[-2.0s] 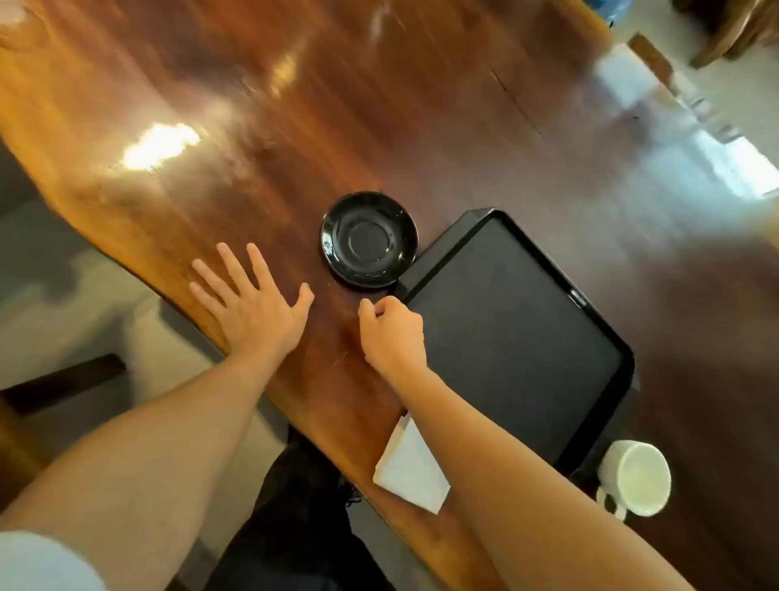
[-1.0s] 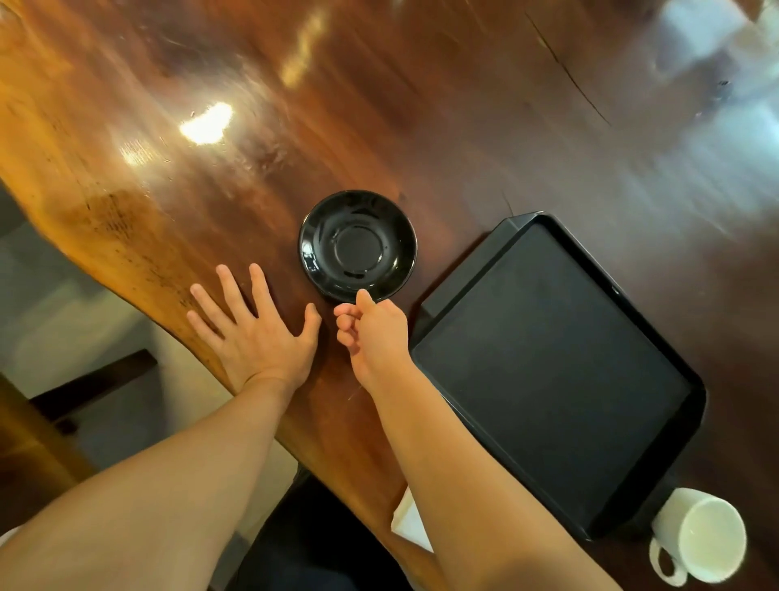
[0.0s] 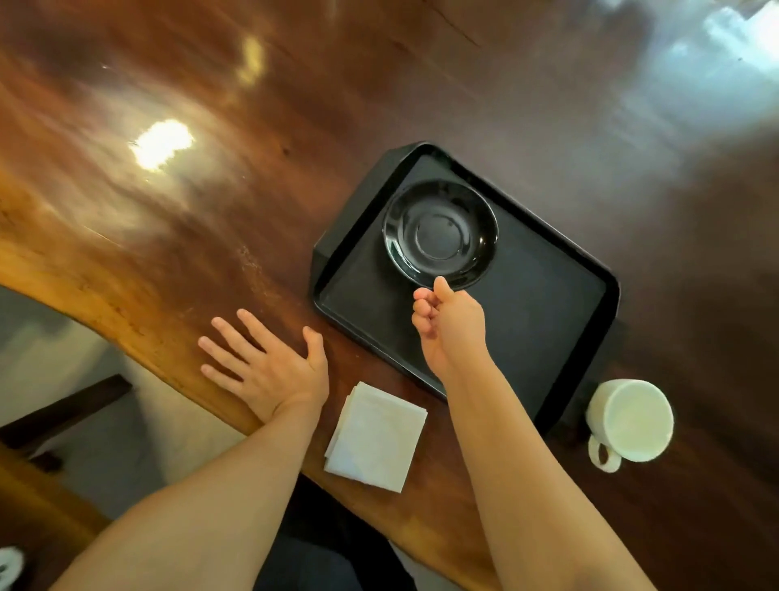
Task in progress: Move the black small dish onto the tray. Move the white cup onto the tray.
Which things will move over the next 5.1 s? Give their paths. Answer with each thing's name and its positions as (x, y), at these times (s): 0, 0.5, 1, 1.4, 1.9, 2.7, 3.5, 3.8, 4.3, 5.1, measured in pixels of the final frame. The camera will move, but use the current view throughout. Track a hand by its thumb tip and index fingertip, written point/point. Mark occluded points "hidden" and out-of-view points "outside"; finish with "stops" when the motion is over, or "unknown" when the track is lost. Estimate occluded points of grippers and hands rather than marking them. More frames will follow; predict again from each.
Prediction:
small black dish: (441, 235) (437, 220) (441, 209) stops
white cup: (631, 422) (631, 422) (631, 422) (631, 422) (631, 422) (631, 422) (633, 420) (636, 417) (667, 397) (607, 323)
right hand: (435, 286)/(433, 288) (431, 269)/(428, 268) (432, 256)/(427, 259) (435, 247)/(418, 259) (440, 263)/(430, 266) (593, 437)/(602, 430) (604, 429)/(601, 437) (612, 425)/(602, 431) (638, 408)/(636, 405) (583, 337)/(581, 339)

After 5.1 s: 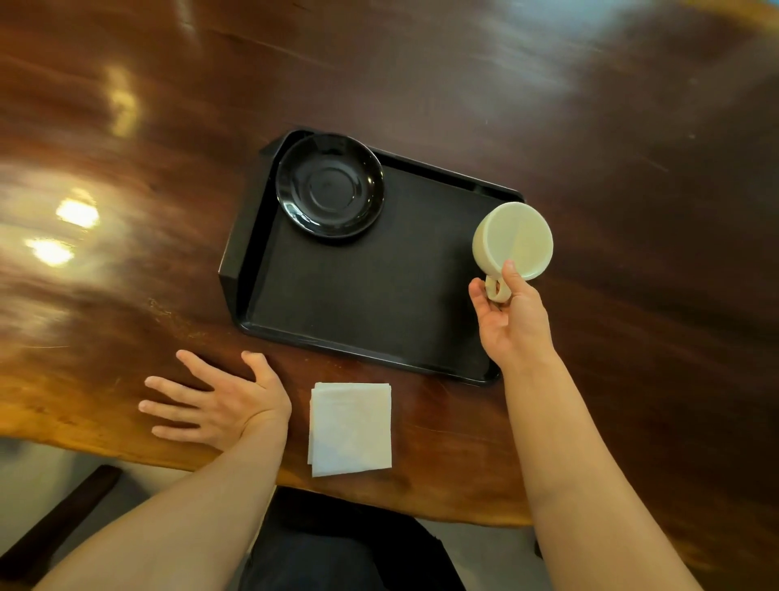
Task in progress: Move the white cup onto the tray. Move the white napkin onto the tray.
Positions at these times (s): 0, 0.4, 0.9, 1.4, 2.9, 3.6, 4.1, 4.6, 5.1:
white cup: (512, 244) (493, 224) (483, 216) stops
folded white napkin: (351, 429) (351, 429) (351, 429) (351, 429) (349, 428) (360, 378) (392, 298) (390, 297) (383, 303)
right hand: (500, 264)/(501, 267) (481, 247)/(482, 251) (473, 237)/(472, 244) (479, 242)/(472, 257) (356, 414)/(377, 388) (376, 369)/(378, 349) (409, 309)/(414, 290) (420, 314)/(428, 296) (419, 328)/(425, 311)

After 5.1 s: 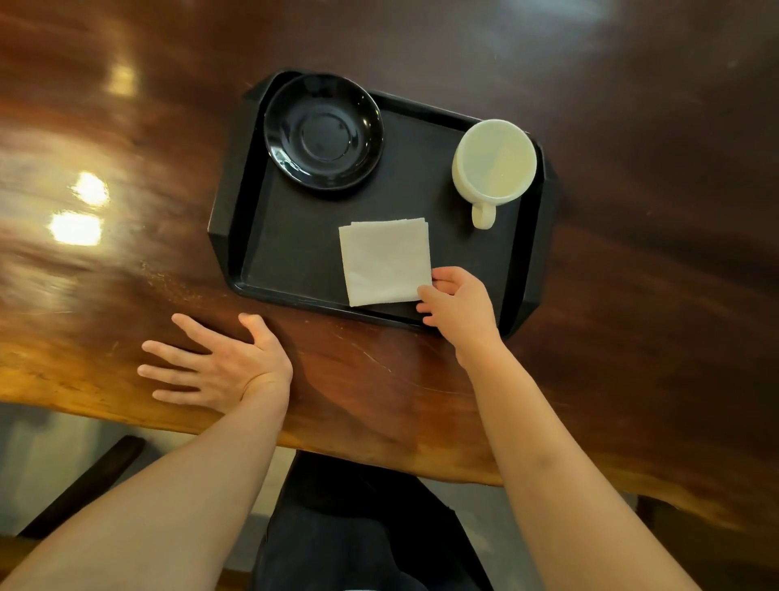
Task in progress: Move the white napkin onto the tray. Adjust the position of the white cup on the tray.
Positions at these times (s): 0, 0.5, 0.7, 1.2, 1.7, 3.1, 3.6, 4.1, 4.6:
white cup: (494, 165) (494, 165) (494, 165) (494, 165) (494, 165) (523, 150) stops
left hand: (243, 319)/(178, 323) (242, 317)/(177, 322) (242, 317)/(176, 322) (258, 325)/(190, 330) (362, 339)/(294, 349) (347, 336)/(282, 346) (360, 340)/(293, 350) stops
right hand: (424, 286)/(431, 269) (432, 298)/(423, 298) (422, 313)/(411, 319) (465, 299)/(454, 289) (480, 264)/(480, 248) (509, 198)/(503, 200) (502, 224)/(503, 204) (489, 262)/(485, 235) (391, 176)/(389, 179)

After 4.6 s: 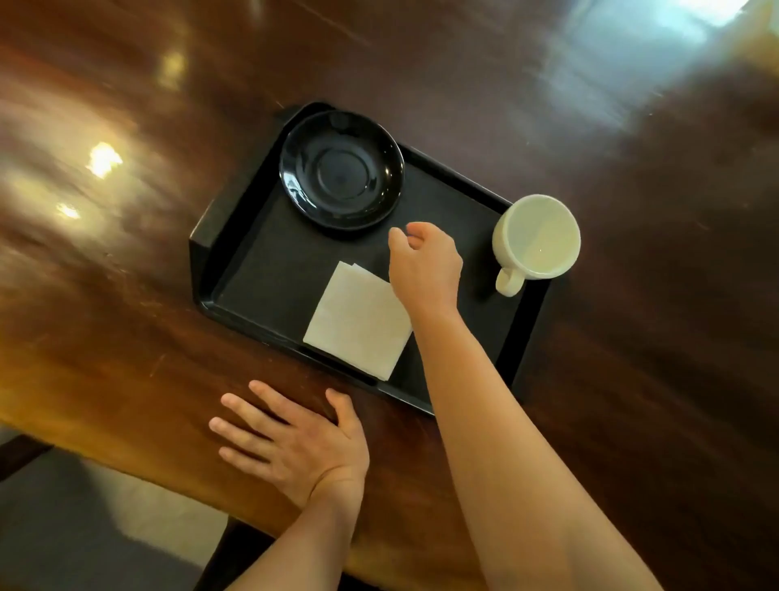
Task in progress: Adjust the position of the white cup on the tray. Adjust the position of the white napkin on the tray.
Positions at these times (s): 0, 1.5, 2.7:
folded white napkin: (362, 320) (356, 325) (395, 298)
right hand: (400, 229)/(397, 231) (391, 318)/(398, 302) (438, 327)/(444, 312)

